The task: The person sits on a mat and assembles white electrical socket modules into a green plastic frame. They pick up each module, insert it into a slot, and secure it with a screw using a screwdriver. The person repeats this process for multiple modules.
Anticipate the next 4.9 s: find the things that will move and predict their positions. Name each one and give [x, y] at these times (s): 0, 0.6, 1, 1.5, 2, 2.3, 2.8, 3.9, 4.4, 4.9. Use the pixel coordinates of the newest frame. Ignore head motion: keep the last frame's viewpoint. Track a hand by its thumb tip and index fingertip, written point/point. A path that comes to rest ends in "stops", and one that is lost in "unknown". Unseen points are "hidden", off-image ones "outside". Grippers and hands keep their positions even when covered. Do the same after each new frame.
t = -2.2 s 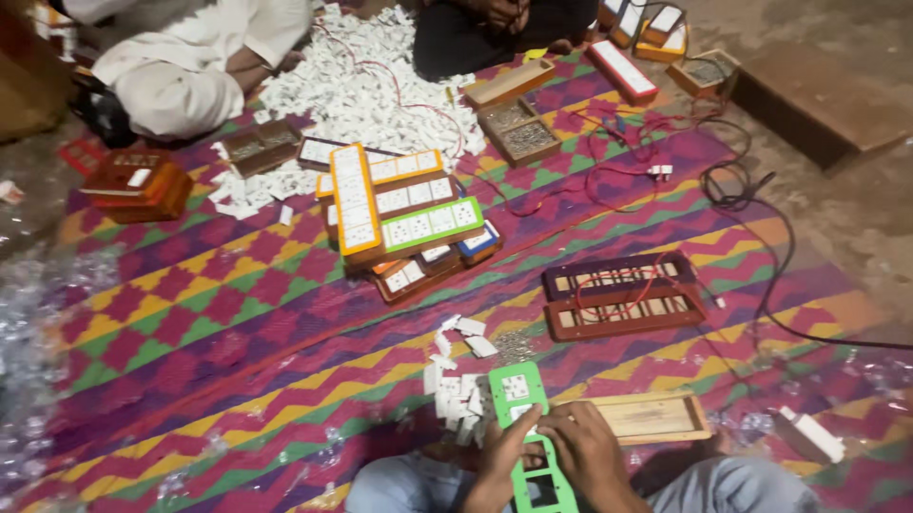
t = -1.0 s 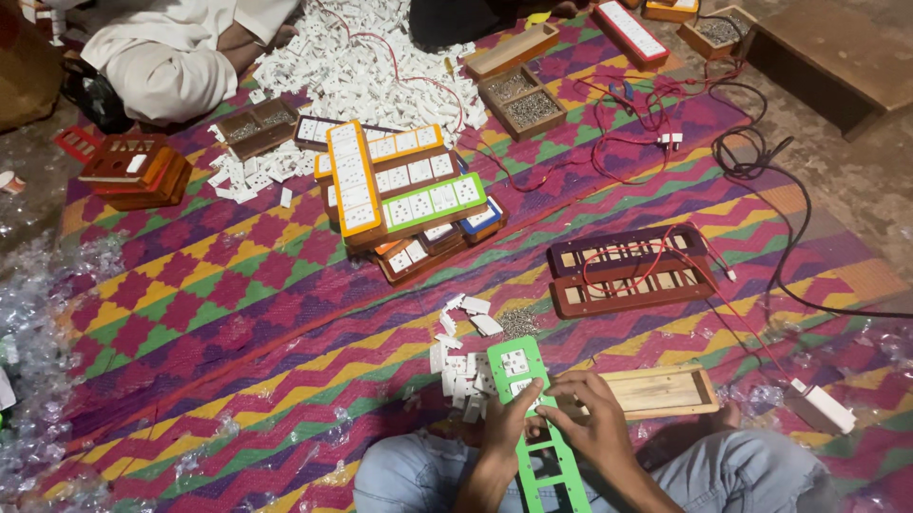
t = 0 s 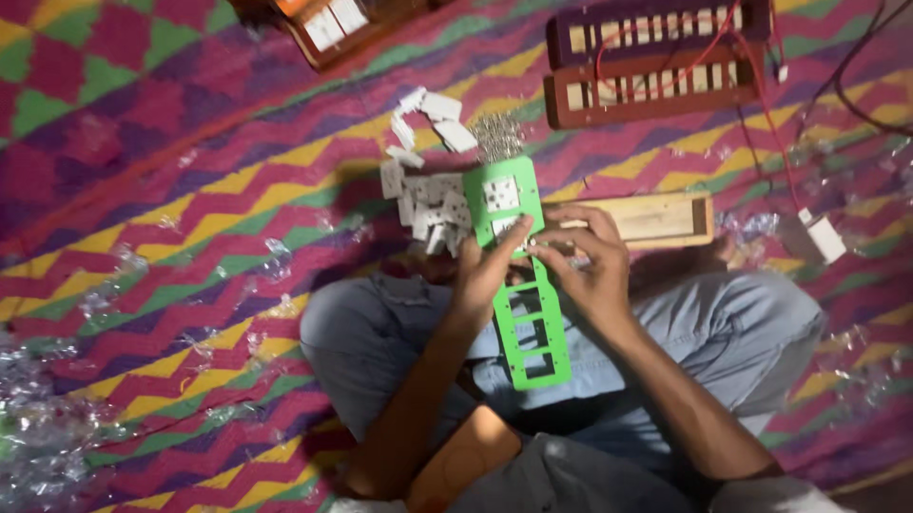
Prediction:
green plastic socket frame: [518, 272] [522, 278] [515, 272] [516, 276] [516, 275] [514, 271] [508, 267] [508, 261] [504, 258] [513, 264]
left hand: [523, 224]/[524, 225] [511, 219]/[522, 214] [523, 220]/[520, 219] [521, 224]/[526, 221] [509, 219]/[510, 215] [507, 218]/[508, 214] [509, 217]/[507, 213] [508, 215]/[504, 216] [506, 214]/[504, 211] [511, 217]/[512, 213]
right hand: [537, 251]/[539, 237] [539, 251]/[543, 232] [530, 245]/[537, 231] [536, 245]/[531, 233] [535, 246]/[534, 231] [534, 242]/[533, 231] [559, 215]/[553, 210] outside [562, 223]/[560, 214] [531, 247]/[531, 237]

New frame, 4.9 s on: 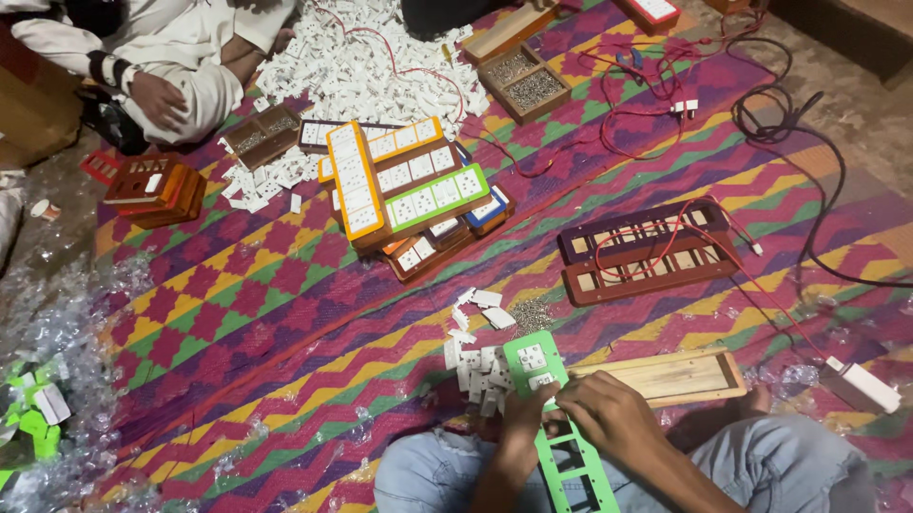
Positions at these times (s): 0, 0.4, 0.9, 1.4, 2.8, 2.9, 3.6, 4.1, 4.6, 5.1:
right hand: [567, 409]/[566, 400] [568, 406]/[568, 396] [567, 405]/[564, 392] [565, 403]/[563, 390] [567, 402]/[568, 386] [567, 402]/[569, 388] [568, 401]/[569, 387] [566, 401]/[568, 387] [585, 377]/[585, 369] [581, 387]/[583, 376]

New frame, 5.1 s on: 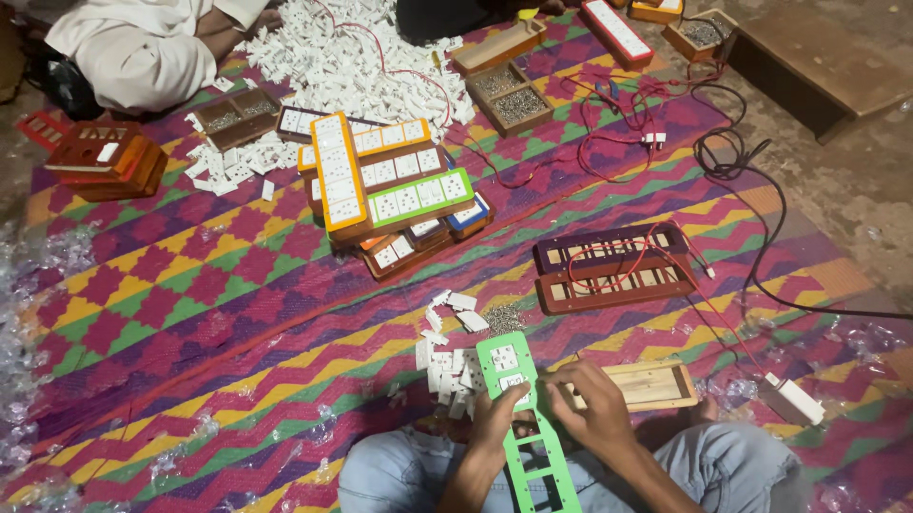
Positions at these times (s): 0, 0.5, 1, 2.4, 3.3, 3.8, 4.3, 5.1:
right hand: [551, 390]/[553, 379] [558, 384]/[564, 374] [586, 365]/[591, 357] [605, 359]/[612, 355] [599, 361]/[603, 354] [609, 350]/[606, 349] [610, 349]/[605, 346] [601, 350]/[599, 337]

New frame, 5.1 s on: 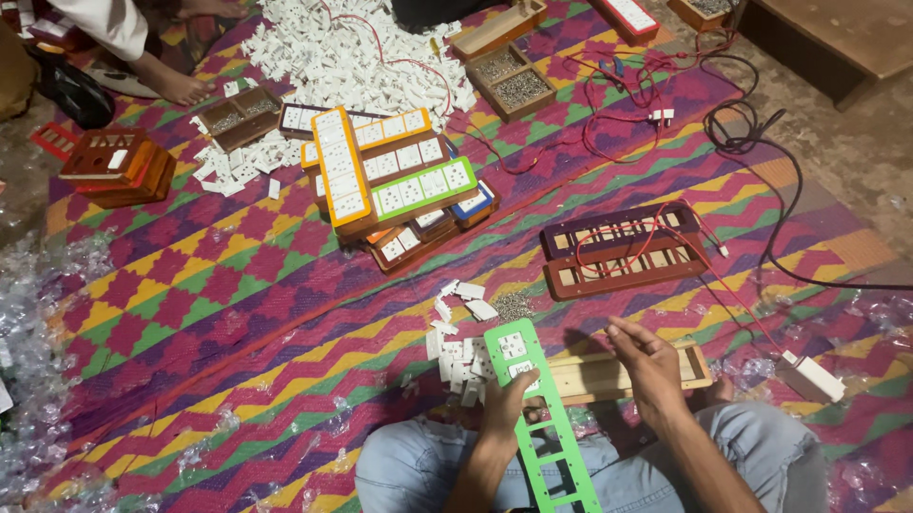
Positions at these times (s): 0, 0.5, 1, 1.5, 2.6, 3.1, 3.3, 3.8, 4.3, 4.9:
small screwdriver: hidden hidden hidden hidden [587, 373] [591, 376] [590, 373] [609, 353] [606, 360] [602, 368]
right hand: [613, 334]/[610, 320] [599, 342]/[592, 331] [572, 380]/[573, 375] [570, 377]/[572, 371] [572, 373]/[568, 361] [573, 372]/[565, 358] [573, 369]/[564, 356] [594, 347]/[590, 339] [623, 323]/[608, 312] [589, 363]/[591, 354]

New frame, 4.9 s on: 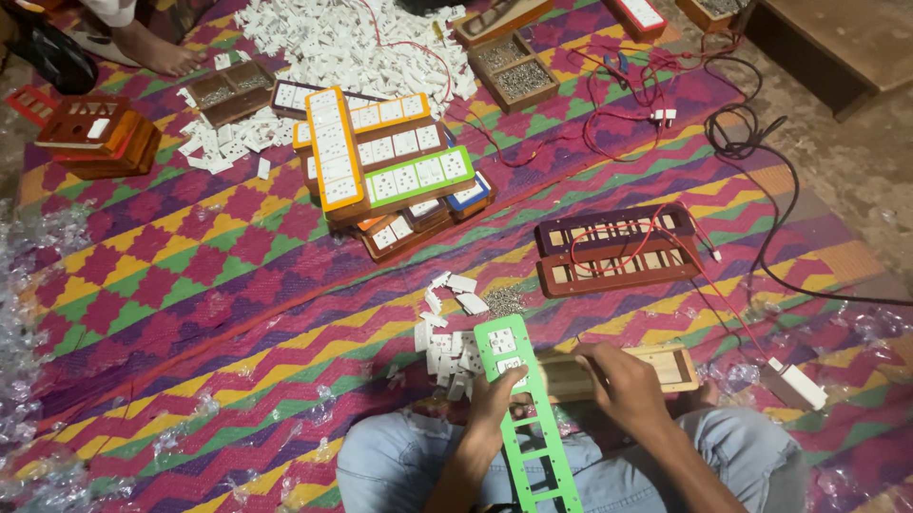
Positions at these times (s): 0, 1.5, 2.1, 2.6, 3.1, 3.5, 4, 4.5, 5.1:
green plastic socket frame: [525, 413] [526, 413] [525, 412] [526, 415] [526, 417] [535, 424] [491, 388] [530, 408] [530, 409]
small screwdriver: [592, 369] [591, 362] [591, 363] [596, 360] [593, 364] [585, 368] [576, 372] [567, 376] [562, 385]
left hand: [523, 369]/[527, 367] [523, 369]/[525, 369] [524, 369]/[526, 368] [523, 370]/[525, 369] [527, 373]/[528, 375] [541, 385]/[542, 381] [471, 343]/[472, 345] [530, 368]/[538, 368] [528, 367]/[534, 367]
right hand: [580, 363]/[582, 354] [577, 359]/[577, 347] [580, 362]/[575, 347] [589, 355]/[582, 336] [578, 359]/[579, 348] [570, 368]/[569, 362] [633, 322]/[637, 314] [548, 377]/[544, 365] [544, 383]/[538, 367]

